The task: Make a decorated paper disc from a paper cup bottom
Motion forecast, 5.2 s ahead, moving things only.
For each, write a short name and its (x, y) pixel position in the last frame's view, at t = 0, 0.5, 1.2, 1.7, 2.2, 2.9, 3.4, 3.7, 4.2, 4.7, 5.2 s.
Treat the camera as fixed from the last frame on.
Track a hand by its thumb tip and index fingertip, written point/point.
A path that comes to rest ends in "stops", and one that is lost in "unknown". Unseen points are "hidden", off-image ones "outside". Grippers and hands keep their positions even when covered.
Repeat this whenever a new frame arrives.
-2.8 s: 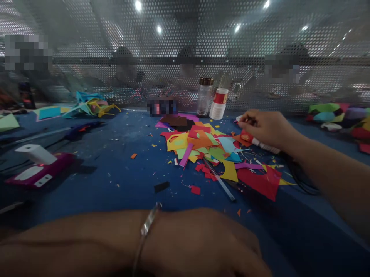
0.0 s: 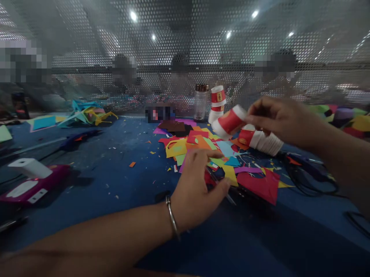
red and white paper cup: (230, 122) (208, 156) (203, 146) (210, 148) (218, 151) (222, 150) (220, 151) (220, 148) (217, 147) (216, 146) (214, 146)
dark metal snips: (254, 199) (254, 199) (256, 192) (254, 178) (246, 180) (243, 179) (241, 177) (243, 176) (240, 174) stops
left hand: (225, 178)/(222, 158) (221, 163)/(205, 136) (209, 153)/(193, 131) (209, 151)/(200, 141) (219, 160)/(213, 141) (222, 164)/(208, 143) (220, 163)/(209, 145) (219, 161)/(207, 143) (217, 161)/(203, 143) (216, 159)/(201, 146) (217, 161)/(200, 145)
right hand: (244, 119)/(248, 120) (241, 158)/(248, 161) (256, 202)/(262, 202) (248, 173)/(261, 180) (240, 172)/(248, 174) (232, 170)/(233, 171) (231, 169)/(226, 165) (231, 167)/(227, 165) (231, 168)/(231, 169) (231, 168)/(230, 170) (230, 170)/(230, 173)

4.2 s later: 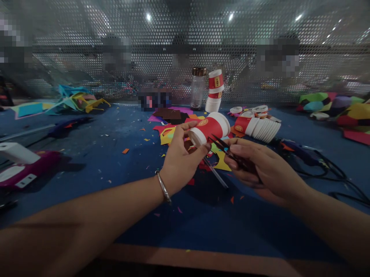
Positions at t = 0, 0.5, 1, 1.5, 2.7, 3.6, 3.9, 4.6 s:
red and white paper cup: (210, 129) (210, 129) (207, 128) (210, 129) (220, 133) (225, 131) stops
dark metal snips: (232, 155) (233, 157) (231, 157) (233, 159) (226, 155) (229, 157) (228, 155) (225, 153)
left hand: (211, 145)/(197, 127) (210, 143)/(195, 130) (210, 145)/(194, 129) (213, 146)/(198, 129) (217, 147)/(205, 138) (224, 148)/(209, 136) (221, 148)/(207, 134) (221, 145)/(204, 134)
right hand: (224, 149)/(225, 152) (224, 149)/(223, 153) (222, 152)/(223, 155) (222, 150)/(228, 160) (222, 147)/(230, 165) stops

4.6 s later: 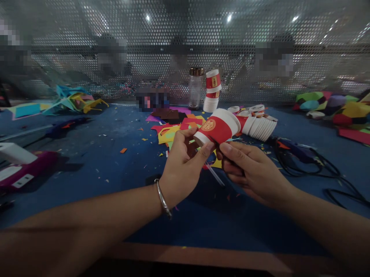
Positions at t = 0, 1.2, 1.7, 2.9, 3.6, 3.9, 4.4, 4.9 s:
red and white paper cup: (218, 129) (219, 128) (223, 125) (226, 128) stops
left hand: (216, 143)/(200, 133) (218, 143)/(202, 132) (214, 135)/(204, 133) (217, 140)/(206, 131) (220, 147)/(206, 133) (219, 145)/(208, 132) (221, 147)/(206, 132) (215, 137)/(206, 129)
right hand: (219, 143)/(224, 161) (218, 144)/(223, 162) (220, 142)/(223, 159) (223, 142)/(223, 163) (223, 143)/(226, 164) (223, 143)/(224, 162) (223, 144)/(228, 165) (224, 143)/(232, 164)

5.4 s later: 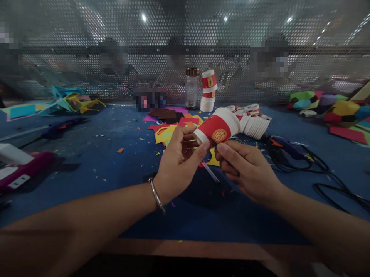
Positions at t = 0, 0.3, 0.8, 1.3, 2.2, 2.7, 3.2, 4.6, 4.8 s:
left hand: (211, 145)/(201, 133) (214, 146)/(202, 134) (220, 152)/(204, 136) (215, 141)/(201, 126) (219, 149)/(205, 130) (211, 137)/(207, 134) (218, 149)/(205, 132) (214, 142)/(210, 128) (213, 141)/(211, 127)

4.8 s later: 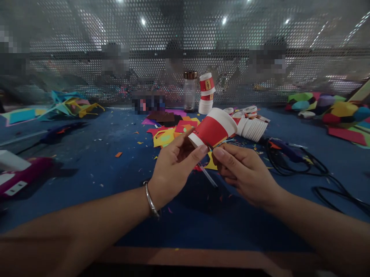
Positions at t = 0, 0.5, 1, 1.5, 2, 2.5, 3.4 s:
left hand: (209, 146)/(208, 131) (211, 147)/(202, 128) (208, 151)/(199, 126) (208, 150)/(196, 126) (208, 153)/(199, 129) (205, 155)/(204, 129) (210, 155)/(201, 131)

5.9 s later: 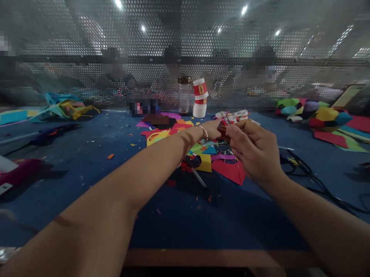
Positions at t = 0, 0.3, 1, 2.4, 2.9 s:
dark metal snips: (227, 123) (229, 121) (202, 142) (196, 151) (195, 152)
white paper cup bottom: hidden (172, 160) (176, 159) (180, 145) (181, 147)
left hand: (222, 131)/(222, 125) (187, 127)/(189, 125) (173, 154)/(170, 155) (186, 146)/(187, 140) (190, 148)/(187, 140)
right hand: (227, 125)/(229, 139) (227, 124)/(231, 139) (191, 149)/(204, 152) (194, 152)/(199, 160) (193, 156)/(198, 163)

